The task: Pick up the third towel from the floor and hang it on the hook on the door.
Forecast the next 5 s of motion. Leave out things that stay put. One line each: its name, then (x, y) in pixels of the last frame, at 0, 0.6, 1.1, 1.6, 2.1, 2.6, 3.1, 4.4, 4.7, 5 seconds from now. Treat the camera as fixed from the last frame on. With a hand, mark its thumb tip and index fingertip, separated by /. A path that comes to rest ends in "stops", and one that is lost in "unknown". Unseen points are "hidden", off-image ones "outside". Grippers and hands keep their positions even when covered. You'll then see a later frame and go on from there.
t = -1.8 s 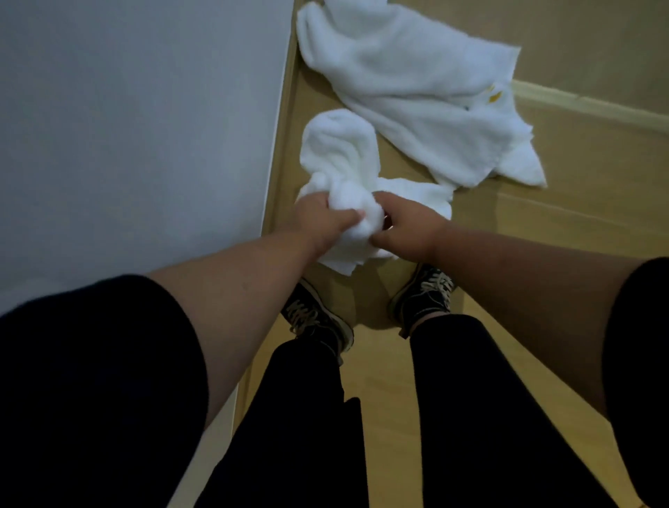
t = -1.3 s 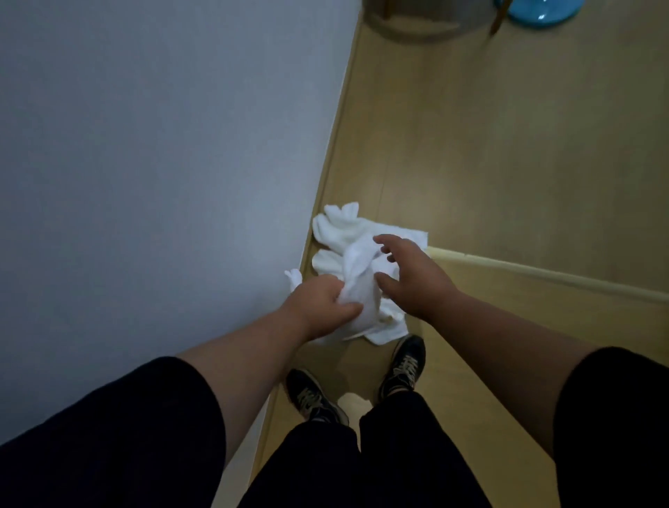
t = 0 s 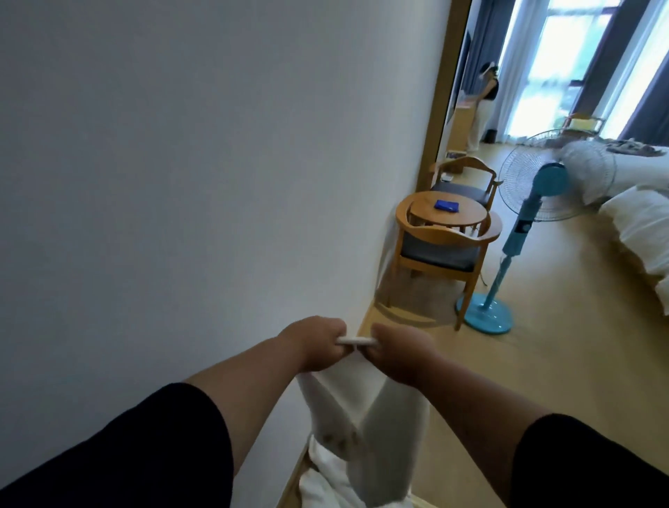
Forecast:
white hand towel with gold logo: (371, 424) (326, 442) outside hidden hidden hidden hidden hidden hidden hidden
left hand: (350, 341)/(341, 343) (288, 391)/(257, 410) outside unknown
right hand: (357, 343)/(374, 344) (301, 378)/(318, 365) outside unknown

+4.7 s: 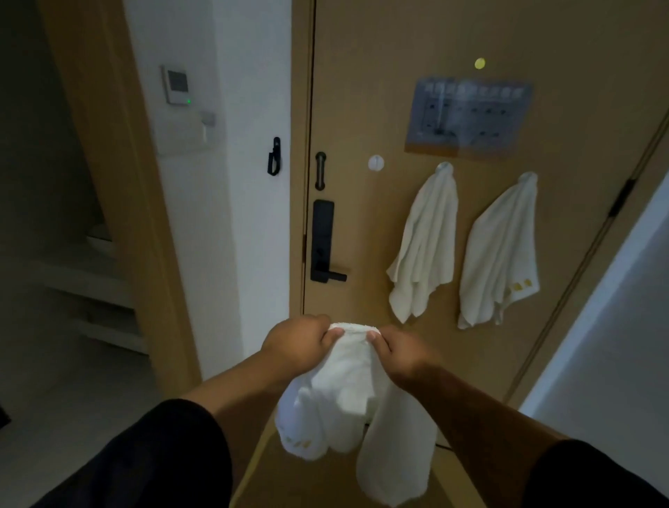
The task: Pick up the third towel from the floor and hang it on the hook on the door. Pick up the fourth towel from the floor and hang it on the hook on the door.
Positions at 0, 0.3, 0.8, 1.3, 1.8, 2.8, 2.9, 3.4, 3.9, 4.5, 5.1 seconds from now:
white hand towel with gold logo: (353, 403) (355, 350) (346, 288) (361, 263) (373, 216) (369, 230) (369, 230) (369, 230) hidden hidden hidden
left hand: (341, 325)/(326, 337) (348, 289)/(340, 296) (349, 234)/(346, 241) (362, 216)/(359, 225) (366, 147)/(361, 158) (373, 206)/(366, 212) (388, 210)/(379, 218) (499, 282)/(504, 283) outside unknown
right hand: (370, 331)/(371, 342) (371, 293)/(372, 305) (368, 236)/(372, 249) (378, 219)/(382, 230) (385, 150)/(389, 160) (398, 217)/(403, 223) (406, 229)/(410, 235) (511, 317)/(532, 320) outside unknown

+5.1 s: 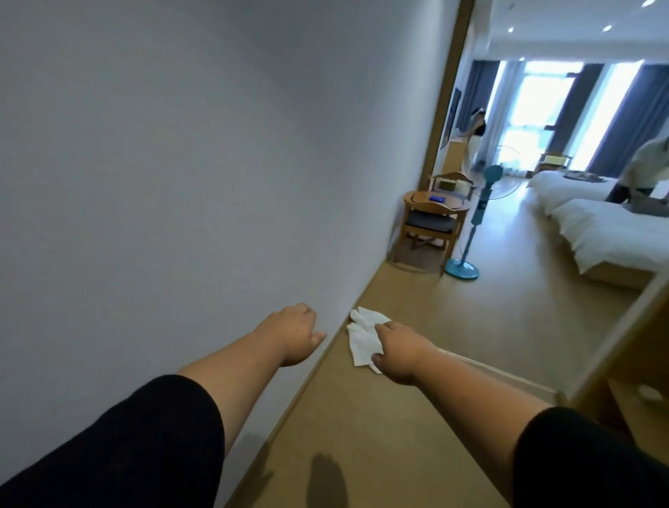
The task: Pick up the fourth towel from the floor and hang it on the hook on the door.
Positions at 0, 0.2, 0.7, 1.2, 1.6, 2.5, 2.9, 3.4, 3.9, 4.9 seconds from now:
large white towel with gold logo: (362, 346) (362, 346) (362, 346) (362, 346) (362, 346) (362, 346) (362, 346) (368, 349) (367, 359) (378, 300)
left hand: (325, 329)/(312, 312) (353, 317)/(344, 303) (387, 289)/(379, 282) (405, 254)/(396, 253) (402, 244)/(396, 243) (386, 273)/(381, 276) (378, 320)/(371, 323) (372, 346)/(366, 345) (359, 341)/(355, 343) (381, 291)/(380, 292)
right hand: (373, 354)/(377, 331) (392, 340)/(399, 329) (423, 305)/(425, 302) (433, 265)/(432, 260) (428, 248)/(430, 245) (403, 275)/(401, 278) (389, 324)/(388, 325) (377, 344)/(376, 346) (372, 345)/(373, 348) (377, 296)/(379, 294)

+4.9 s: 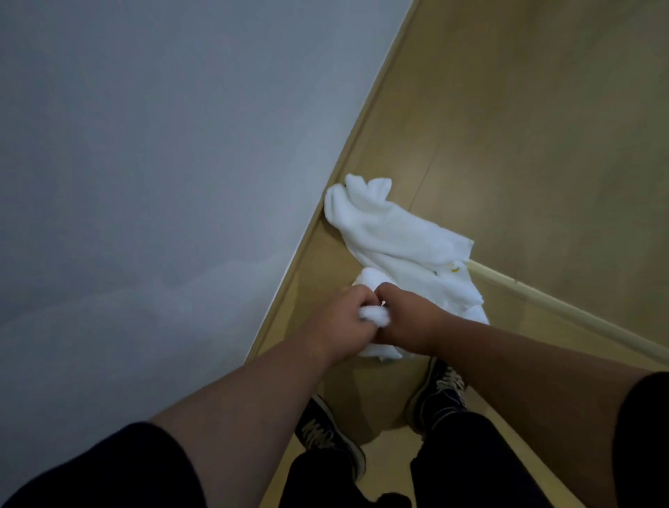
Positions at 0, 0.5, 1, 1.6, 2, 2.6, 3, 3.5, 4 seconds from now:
large white towel with gold logo: (374, 312) outside hidden hidden hidden hidden hidden hidden hidden

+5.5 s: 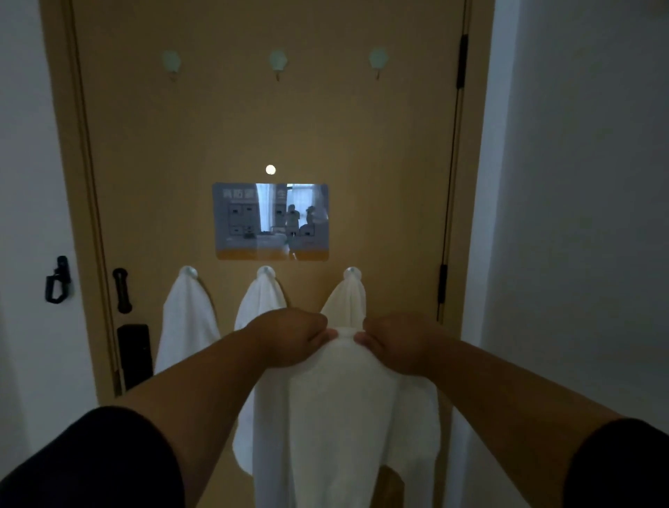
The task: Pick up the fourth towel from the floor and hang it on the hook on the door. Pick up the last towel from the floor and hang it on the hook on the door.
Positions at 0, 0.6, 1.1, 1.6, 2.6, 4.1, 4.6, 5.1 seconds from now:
large white towel with gold logo: (345, 424) (333, 272) (368, 185) (369, 167) (380, 191) hidden hidden hidden
left hand: (337, 329)/(319, 340) (343, 199)/(335, 202) (363, 82)/(351, 85) (371, 52)/(357, 53) (369, 91)/(361, 92) unknown
right hand: (354, 332)/(371, 343) (356, 201)/(371, 208) unknown

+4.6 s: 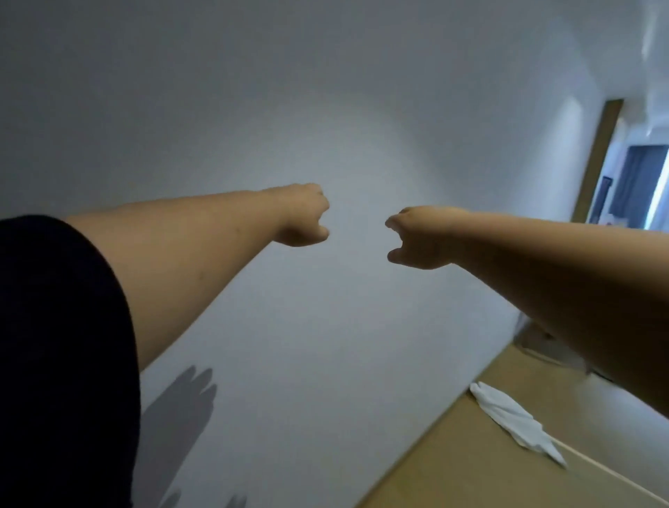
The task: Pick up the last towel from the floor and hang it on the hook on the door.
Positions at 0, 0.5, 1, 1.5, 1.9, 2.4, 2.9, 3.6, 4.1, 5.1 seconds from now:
left hand: (328, 227)/(318, 207) (447, 285)/(448, 269) (465, 296)/(469, 285) (507, 301)/(506, 294) (530, 306)/(525, 300) (531, 303)/(530, 298) (529, 301)/(531, 297) (530, 313)/(527, 313) (517, 345)/(515, 347) (485, 392)/(486, 393)
right hand: (390, 249)/(393, 227) (492, 300)/(498, 281) (498, 314)/(502, 300) (531, 318)/(532, 308) (545, 318)/(544, 309) (544, 315)/(545, 310) (543, 309)/(544, 306) (548, 316)/(543, 317) (532, 347)/(530, 350) (503, 397)/(503, 400)

